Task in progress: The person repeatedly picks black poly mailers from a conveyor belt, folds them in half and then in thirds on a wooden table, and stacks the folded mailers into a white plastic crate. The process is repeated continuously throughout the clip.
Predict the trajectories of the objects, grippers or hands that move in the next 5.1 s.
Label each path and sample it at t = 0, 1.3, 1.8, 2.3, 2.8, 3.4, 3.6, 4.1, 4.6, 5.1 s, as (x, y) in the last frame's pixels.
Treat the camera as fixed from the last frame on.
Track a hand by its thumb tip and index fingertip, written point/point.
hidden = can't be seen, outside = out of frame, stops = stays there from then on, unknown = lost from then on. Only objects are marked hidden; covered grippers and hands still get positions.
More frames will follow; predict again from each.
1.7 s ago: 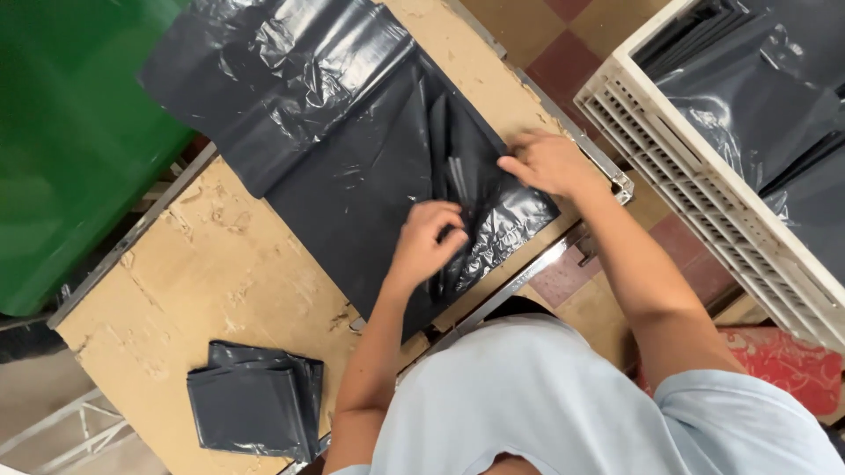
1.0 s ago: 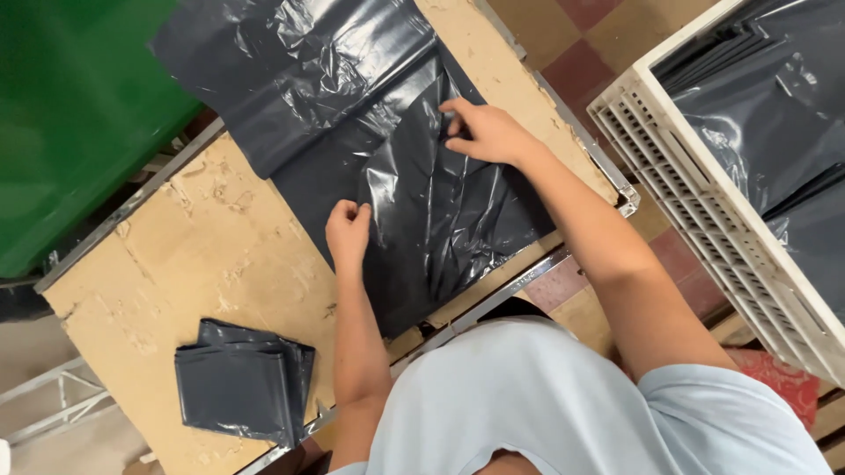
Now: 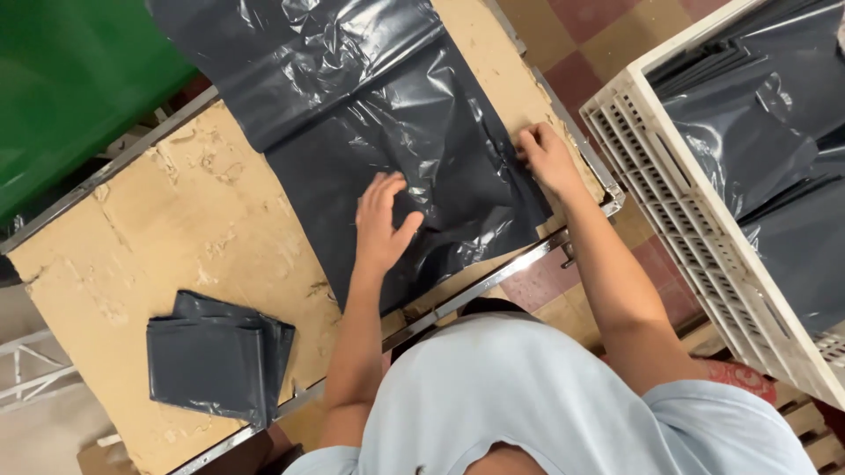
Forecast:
black poly mailer: (370, 132) (379, 371) (367, 174) (380, 158) (377, 194) (383, 209) (398, 209) (438, 201) (456, 215) (401, 239)
left hand: (421, 214)/(405, 183) outside (190, 144)/(249, 131) (267, 152)/(251, 161) (254, 170)/(319, 150) (371, 303)/(346, 276) (384, 296)/(373, 294) (363, 163)/(375, 183) (422, 186)/(405, 185) (174, 337)/(147, 343)
right hand: (520, 131)/(519, 138) (584, 351)/(568, 339) (425, 61)/(420, 49) (391, 54)/outside (410, 115)/(403, 102) (479, 236)/(470, 203) (419, 297)/(378, 255) (477, 236)/(481, 232) (498, 226)/(515, 208) (458, 214)/(468, 221)

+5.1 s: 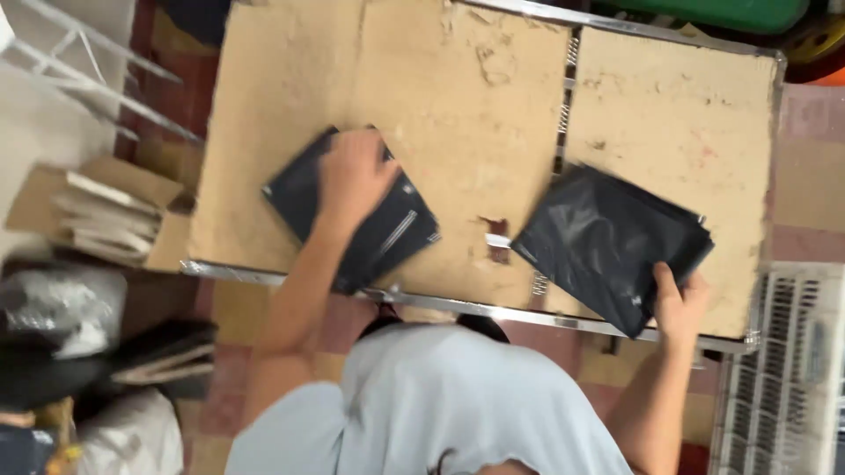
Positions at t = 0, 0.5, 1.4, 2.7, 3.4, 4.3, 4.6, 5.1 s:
black poly mailer: (611, 247) (556, 275) (384, 213) outside outside stops
stack of folded black mailers: (354, 214) (381, 206) (385, 220) hidden hidden hidden hidden hidden
black poly mailer: hidden hidden hidden (776, 75) (701, 15) (688, 66) (744, 196) (725, 320)
left hand: (394, 165)/(376, 151) (352, 163)/(347, 154) (366, 172)/(359, 143) (621, 352)/(616, 352) (435, 257)/(433, 256) (473, 183)/(461, 180) (500, 147)/(485, 142) (496, 239)/(480, 239)
right hand: (661, 266)/(662, 276) (574, 295)/(584, 276) (406, 241)/(418, 242) outside (732, 95)/(749, 109) (649, 168)/(648, 167) (678, 286)/(655, 279) (755, 328)/(723, 300)

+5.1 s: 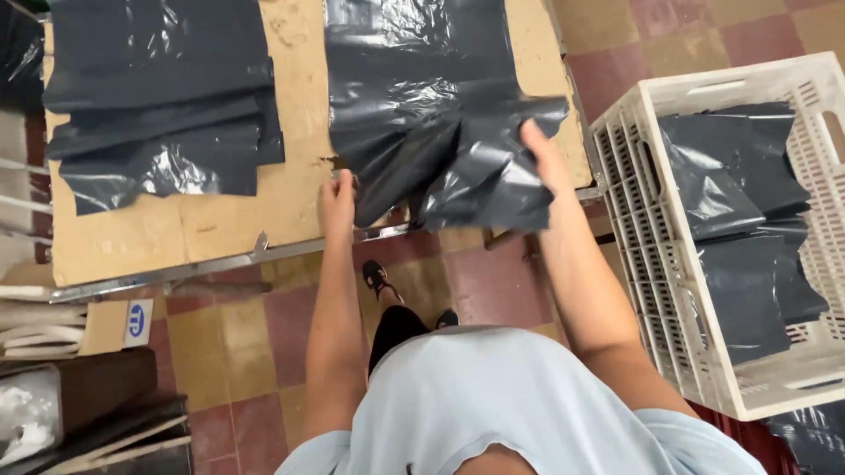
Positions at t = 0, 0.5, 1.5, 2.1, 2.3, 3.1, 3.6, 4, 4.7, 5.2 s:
black poly mailer: (429, 92) (446, 176) (404, 41) (405, 38) (410, 41) (432, 105) (430, 128) (455, 118) (454, 133) (454, 133)
black poly mailer: (161, 79) (161, 79) (161, 79) (161, 79) (161, 79) (161, 79) (161, 79) (161, 79) (196, 113) (215, 103)
left hand: (346, 170)/(344, 182) (356, 305)/(379, 283) (338, 58)/(327, 72) (382, 35)/(404, 54) (319, 38)/(351, 52) (415, 117)/(391, 82) (422, 206)/(421, 208) (401, 120)/(392, 122) (204, 169)/(166, 150) (144, 147)/(148, 147)
right hand: (496, 110)/(499, 117) (591, 245)/(626, 227) (481, 2)/outside outside (484, 57)/(482, 50) (428, 99)/(441, 61) (428, 207)/(418, 196) (495, 172)/(494, 175) (292, 133)/(306, 122) (212, 98)/(250, 117)

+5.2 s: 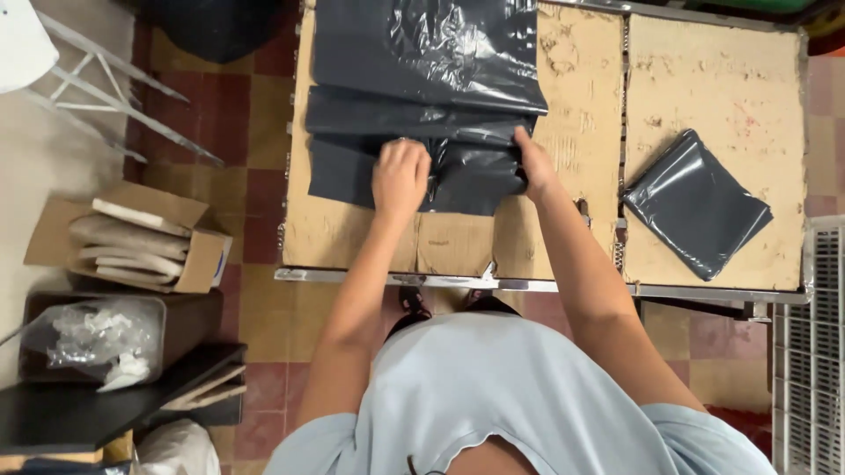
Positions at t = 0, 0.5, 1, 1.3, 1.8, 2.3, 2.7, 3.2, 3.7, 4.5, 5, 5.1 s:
black poly mailer: (422, 92) (419, 99) (419, 108) (416, 111) (424, 118) (427, 155) (438, 211) (426, 84) (426, 71) (437, 126) (442, 135) (440, 132)
left hand: (426, 154)/(424, 153) (449, 151)/(435, 102) (422, 214)/(423, 215) (421, 258)/(409, 249) (388, 218)/(335, 201) (318, 254)/(368, 242) (338, 318)/(335, 314) (301, 6)/(323, 2) (356, 163)/(343, 182) (446, 110)/(444, 85) (471, 89)/(467, 74) (454, 69)/(460, 75)
right hand: (511, 124)/(512, 140) (485, 209)/(485, 191) (532, 179)/(497, 194) (522, 175)/(500, 202) (473, 217)/(482, 209) (511, 250)/(513, 225) (575, 339)/(596, 293) outside (530, 168)/(534, 168) (447, 156)/(437, 127) (519, 36)/(522, 9) (517, 32)/(519, 17)

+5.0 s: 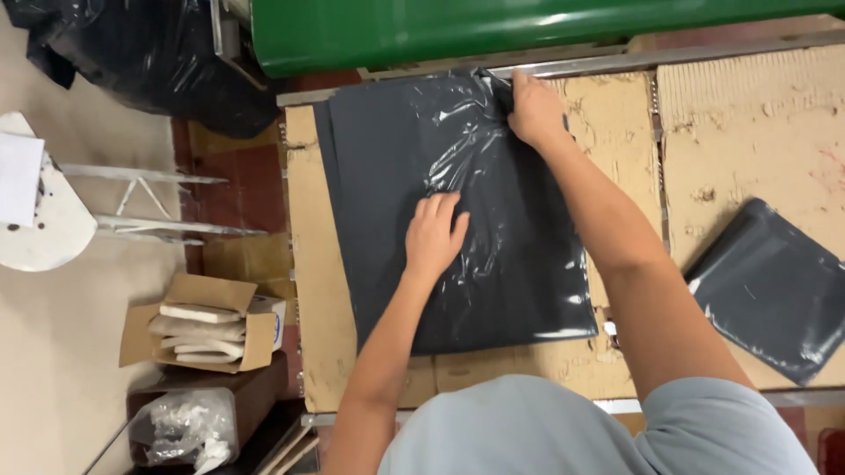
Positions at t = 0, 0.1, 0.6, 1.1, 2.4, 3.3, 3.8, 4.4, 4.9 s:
black poly mailer: (770, 288) (770, 288) (770, 288) (770, 288) (770, 288) (773, 269) (843, 328) outside outside
black poly mailer: (456, 214) (452, 213) (457, 275) (462, 284) (521, 297) (751, 267) (812, 316) outside outside
left hand: (464, 213)/(458, 195) (443, 192)/(452, 190) (348, 243)/(344, 234) (457, 291)/(433, 247) (477, 288)/(465, 276) (721, 247)/(692, 234) (816, 288)/(822, 273) outside outside
right hand: (520, 113)/(518, 85) (514, 118)/(513, 103) (554, 312)/(543, 304) (454, 274)/(472, 230) (532, 348)/(531, 338) (817, 330)/outside outside outside outside

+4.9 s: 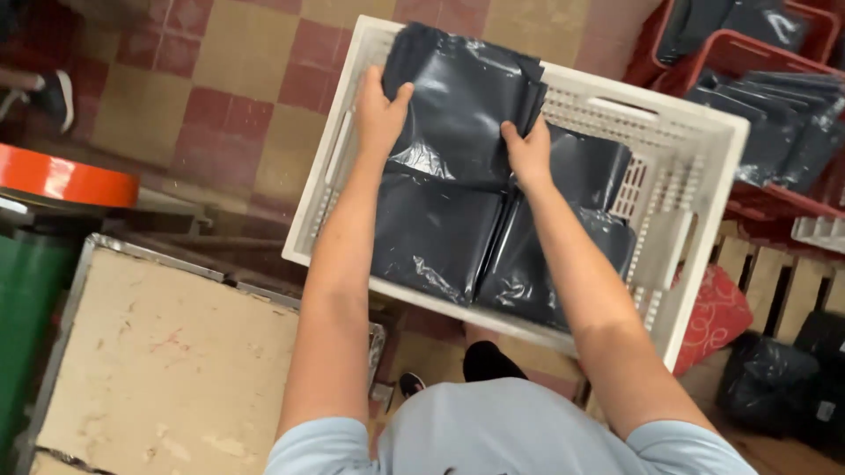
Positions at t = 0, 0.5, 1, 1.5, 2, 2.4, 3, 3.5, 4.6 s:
black poly mailer: (462, 106) (429, 102) (429, 102) hidden hidden hidden hidden hidden hidden
left hand: (408, 86)/(393, 76) (404, 158)/(389, 131) outside outside outside outside outside outside outside
right hand: (506, 124)/(515, 110) (453, 152)/(469, 124) (107, 363)/(110, 378) outside/(34, 362) (271, 455)/(283, 450) outside outside outside outside

